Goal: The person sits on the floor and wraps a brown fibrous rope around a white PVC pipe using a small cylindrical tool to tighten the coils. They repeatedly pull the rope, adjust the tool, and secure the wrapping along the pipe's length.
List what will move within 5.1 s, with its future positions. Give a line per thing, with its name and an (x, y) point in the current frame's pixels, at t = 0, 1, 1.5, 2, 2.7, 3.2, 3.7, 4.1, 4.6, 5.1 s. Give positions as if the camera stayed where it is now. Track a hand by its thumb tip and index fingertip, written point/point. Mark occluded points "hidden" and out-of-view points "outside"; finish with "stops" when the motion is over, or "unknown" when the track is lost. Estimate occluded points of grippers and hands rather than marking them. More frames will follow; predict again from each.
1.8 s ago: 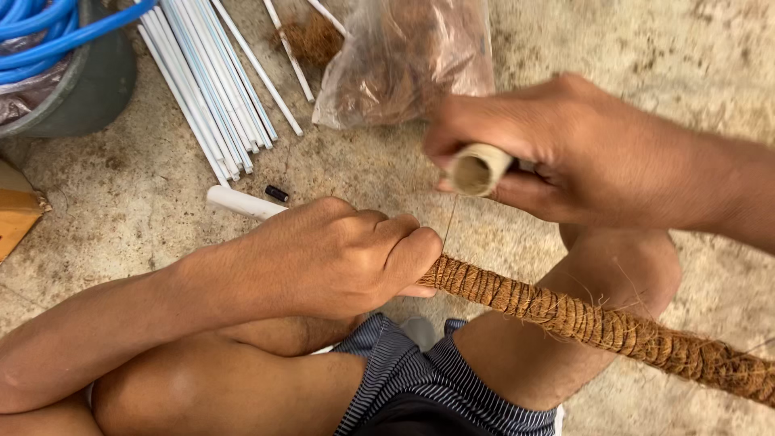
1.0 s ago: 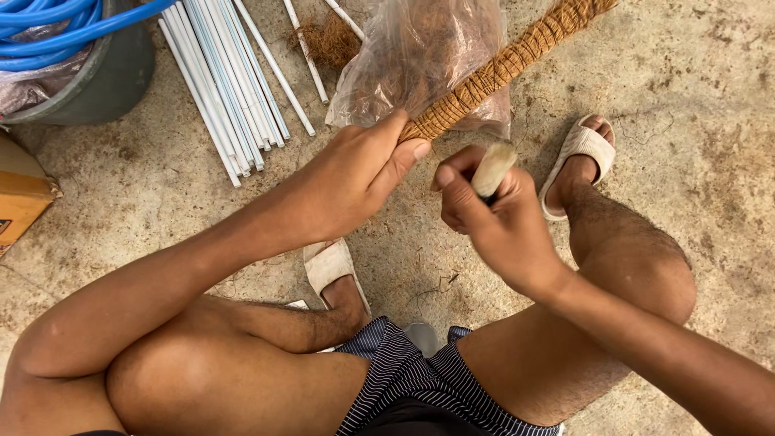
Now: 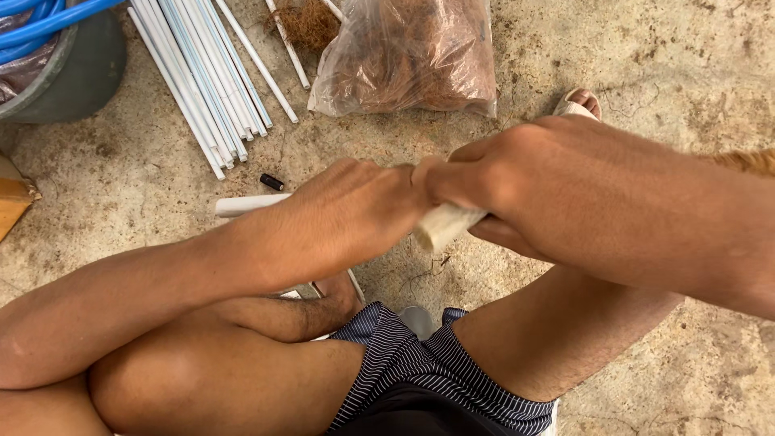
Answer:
coir-wrapped white PVC pipe: (721, 163) (531, 262) (526, 326) (493, 91) outside (472, 29) (483, 41) (433, 28) (438, 36) (506, 159)
cardboard spool of black thread: (455, 222) (461, 195) (469, 243) (492, 145) (504, 34) (491, 64) (510, 62) (511, 31) (476, 99) (478, 168)
left hand: (417, 211)/(396, 215) (408, 277)/(384, 247) (403, 321)/(389, 285) (423, 148)/(422, 170) (447, 74)/(435, 42) (404, 67)/(463, 107) (442, 116)/(435, 147) (417, 69)/(423, 113) (413, 102)/(406, 116) (423, 202)/(401, 208)
right hand: (471, 227)/(448, 207) (438, 233)/(442, 229) (450, 289)/(436, 274) (450, 152)/(446, 177) (452, 38)/(450, 96) (446, 86)/(457, 125) (464, 73)/(479, 118) (465, 45)/(452, 71) (456, 121)/(447, 134) (489, 203)/(486, 181)

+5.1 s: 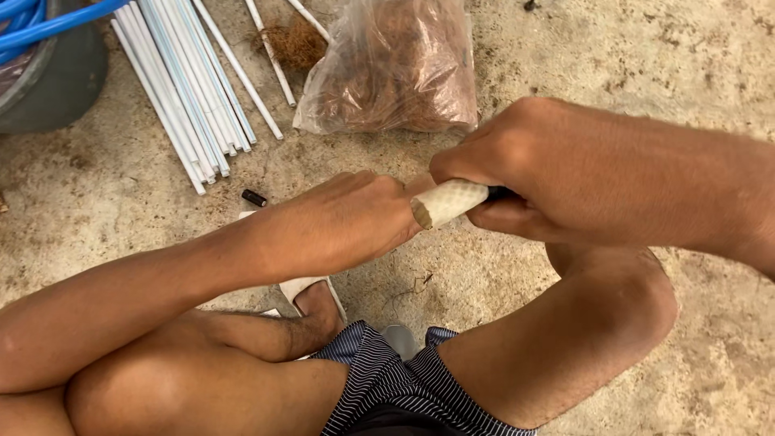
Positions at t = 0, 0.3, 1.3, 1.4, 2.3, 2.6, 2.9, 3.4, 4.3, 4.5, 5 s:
coir-wrapped white PVC pipe: (487, 190) (527, 264) (515, 342) (517, 342) (439, 107) (516, 124) (670, 155) (527, 271) (528, 308) (508, 154) outside
cardboard spool of black thread: (460, 200) (468, 224) (470, 232) (469, 233) (457, 182) (460, 213) (459, 220) (459, 252) (509, 232) (520, 184) (503, 11)
left hand: (407, 229)/(385, 234) (394, 268)/(399, 252) (378, 337)/(368, 307) (389, 326)/(377, 306) (417, 154)/(405, 185) (428, 191)/(405, 194) (422, 201)/(402, 222) (414, 278)/(420, 243) (433, 312)/(409, 306) (453, 209)/(455, 226) (450, 62)/(439, 59)
right hand: (471, 236)/(469, 213) (487, 262)/(465, 232) (457, 278)/(461, 274) (452, 270)/(453, 276) (435, 188)/(434, 202) (447, 231)/(446, 222) (469, 231)/(458, 219) (479, 275)/(444, 233) (471, 264)/(479, 281) (475, 195)/(479, 215) (444, 6)/(450, 70)

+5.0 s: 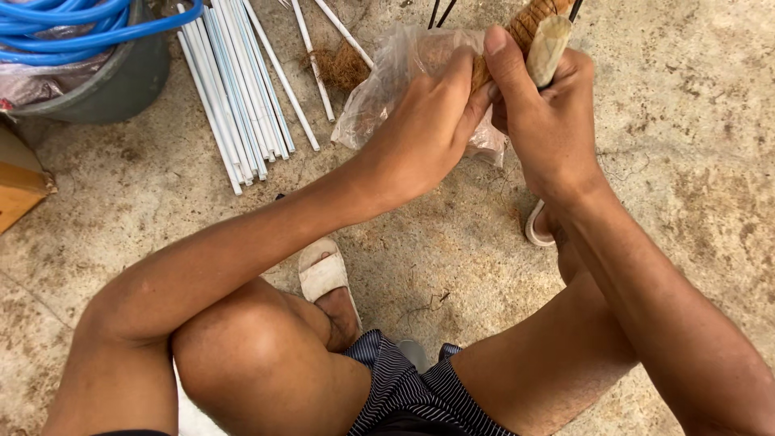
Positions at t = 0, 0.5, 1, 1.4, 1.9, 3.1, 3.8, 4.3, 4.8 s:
coir-wrapped white PVC pipe: (518, 33) (566, 90) (648, 201) (609, 289) (621, 289) (571, 113) (609, 247) (579, 264) (524, 257)
cardboard spool of black thread: (546, 53) (592, 119) (670, 253) (648, 364) (650, 350) (632, 96) hidden hidden (553, 257)
left hand: (490, 92)/(478, 88) (474, 158)/(491, 199) (493, 188)/(504, 183) (512, 200)/(537, 191) (515, 217)/(520, 211) (326, 85)/(346, 96) (297, 288)/(308, 282) (348, 226)/(348, 218) (384, 376)/(410, 360)
right hand: (495, 43)/(492, 99) (540, 114)/(543, 143) (590, 217)/(569, 195) (588, 309)/(606, 260) (584, 299)/(598, 252) (592, 84)/(598, 141) (600, 207)/(599, 243) (602, 258)/(601, 282) (535, 250)/(543, 279)

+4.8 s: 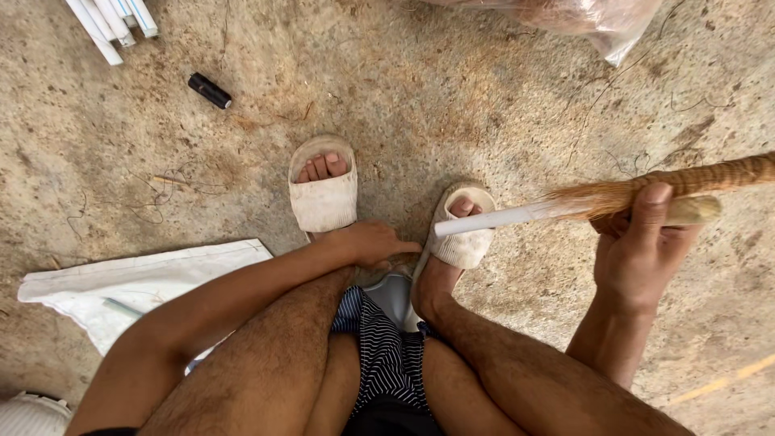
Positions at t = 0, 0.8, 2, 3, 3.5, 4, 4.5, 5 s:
cardboard spool of black thread: (687, 212) (655, 221) (644, 216) (646, 217) (640, 214) (645, 215) stops
left hand: (387, 268)/(419, 252) (397, 179)/(387, 174) (421, 113)/(423, 111) (466, 91)/(468, 86) (458, 136)/(470, 128) (374, 61)/(327, 30) (423, 113)/(428, 108) (445, 129)/(445, 113)
right hand: (660, 196)/(644, 234) (632, 210)/(618, 249) (617, 200)/(607, 238) (617, 202)/(603, 238) (614, 200)/(596, 233) (622, 201)/(600, 238) stops

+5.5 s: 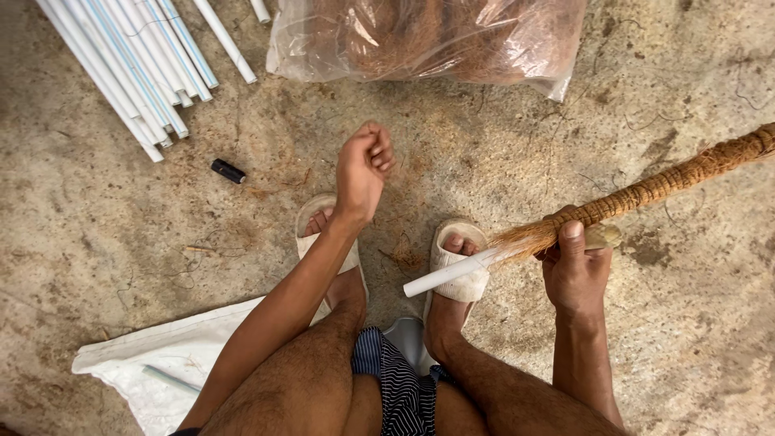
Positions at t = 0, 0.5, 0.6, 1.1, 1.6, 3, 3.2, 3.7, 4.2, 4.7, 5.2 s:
coir-wrapped white PVC pipe: (605, 208) (597, 209) (594, 206) (640, 221) outside outside outside outside outside outside outside
cardboard spool of black thread: (601, 237) (579, 244) (578, 239) (601, 260) outside outside outside outside outside outside outside
small tuft of coir fibre: hidden hidden hidden hidden hidden outside (100, 369) (126, 347) (213, 323) (252, 298) (281, 217)
left hand: (367, 135)/(378, 142) (303, 157)/(315, 140) (294, 165)/(309, 153) (295, 149)/(319, 139) (266, 127)/(282, 142) outside (78, 416)/(174, 331) (123, 382)/(225, 344) (200, 334)/(291, 327) (261, 324)/(279, 287) (254, 227)/(309, 210)
right hand: (573, 225)/(565, 259) (550, 231)/(547, 264) (549, 232)/(540, 262) (566, 243)/(564, 255) outside outside outside outside outside outside/(763, 351) outside/(694, 345)

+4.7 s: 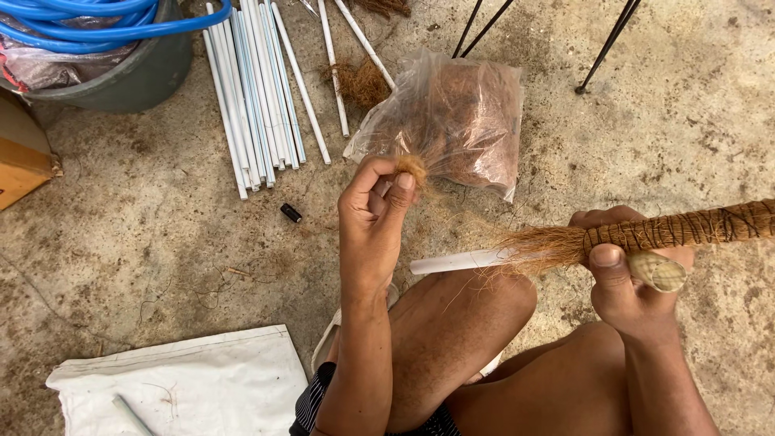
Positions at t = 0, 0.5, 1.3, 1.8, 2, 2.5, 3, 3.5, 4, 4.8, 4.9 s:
coir-wrapped white PVC pipe: (605, 240) (609, 234) (604, 237) (601, 235) (603, 236) (603, 234) (603, 225) (604, 223) (603, 223) (598, 198) (594, 185)
cardboard spool of black thread: (654, 270) (628, 269) (635, 269) (638, 266) (641, 265) (642, 265) (631, 257) (628, 253) (628, 253) (648, 219) (638, 207)
small tuft of coir fibre: (411, 170) (404, 174) (400, 168) (397, 163) (396, 162) (393, 160) (423, 175) (424, 182) (413, 183) (373, 171) (389, 170)
left hand: (412, 177)/(418, 171) (390, 180)/(416, 171) (362, 160)/(378, 201) (358, 157)/(379, 180) (392, 169)/(404, 157) (395, 165)/(413, 152) (427, 180)/(427, 153) (414, 172)/(418, 162) (397, 172)/(412, 172) (391, 165)/(408, 165) (381, 162)/(407, 165)
right hand: (602, 242)/(578, 228) (573, 243)/(560, 236) (577, 245)/(566, 235) (581, 242)/(568, 232) (581, 239)/(568, 227) (584, 239)/(568, 225) (573, 237)/(564, 229) (574, 236)/(564, 227) (574, 235)/(563, 226) (598, 195)/(595, 225) (588, 184)/(590, 225)

